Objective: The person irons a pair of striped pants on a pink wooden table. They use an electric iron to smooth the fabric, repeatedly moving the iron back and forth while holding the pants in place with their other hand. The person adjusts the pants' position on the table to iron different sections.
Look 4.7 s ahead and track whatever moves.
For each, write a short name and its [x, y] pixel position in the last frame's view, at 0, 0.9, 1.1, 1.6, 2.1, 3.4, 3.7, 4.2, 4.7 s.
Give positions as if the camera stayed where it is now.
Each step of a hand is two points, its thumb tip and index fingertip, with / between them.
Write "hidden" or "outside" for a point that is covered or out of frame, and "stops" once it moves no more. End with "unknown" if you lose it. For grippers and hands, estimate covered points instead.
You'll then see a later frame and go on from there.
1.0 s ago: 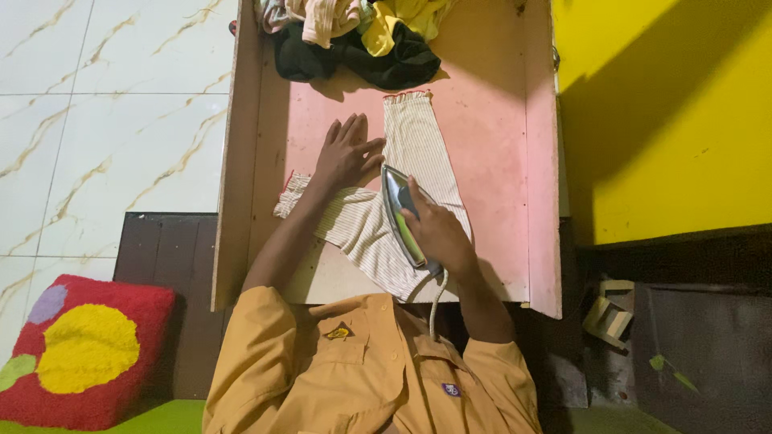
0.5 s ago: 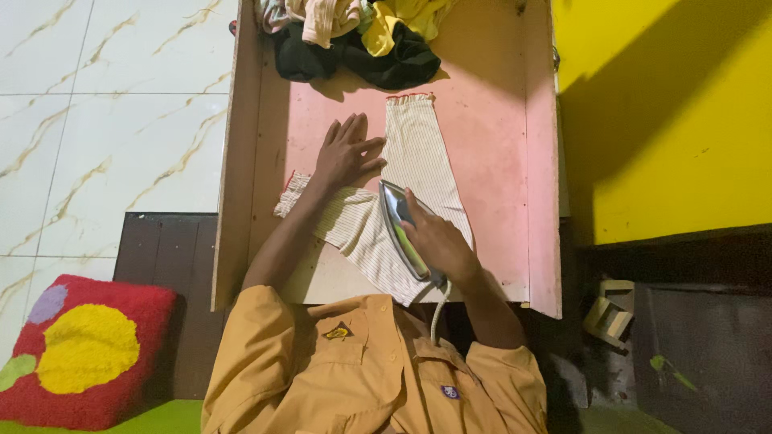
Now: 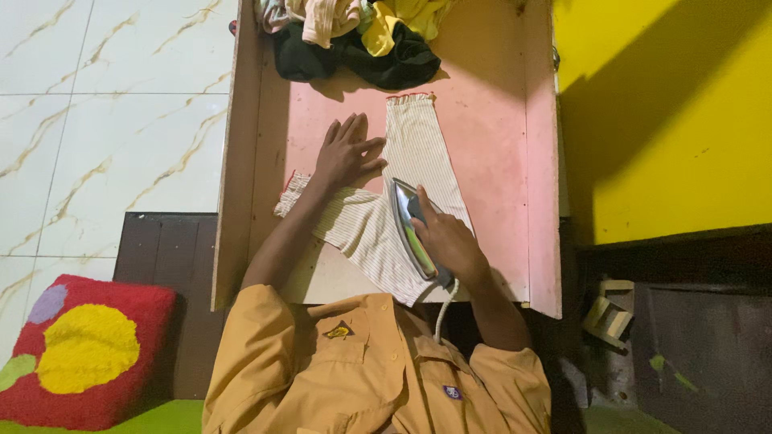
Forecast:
electric iron: [419, 233] [420, 232] [413, 218] [417, 209] [424, 209] stops
right hand: [413, 222]/[425, 186] [415, 224]/[428, 187] [409, 208]/[424, 171] [411, 198]/[429, 164] [419, 198]/[437, 163] stops

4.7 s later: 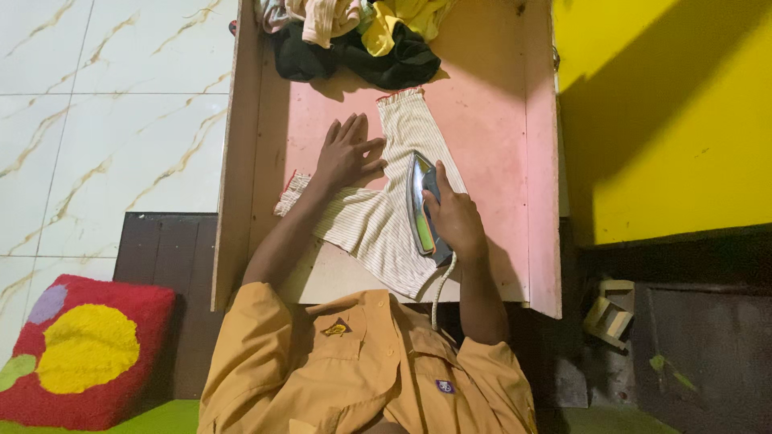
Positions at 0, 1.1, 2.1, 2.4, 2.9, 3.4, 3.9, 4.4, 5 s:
right hand: [423, 194]/[442, 160] [422, 198]/[442, 164] [425, 187]/[446, 153] [428, 184]/[449, 152] [428, 187]/[451, 154] [430, 186]/[454, 152] [419, 187]/[435, 152] [414, 197]/[431, 162] [419, 210]/[438, 175]

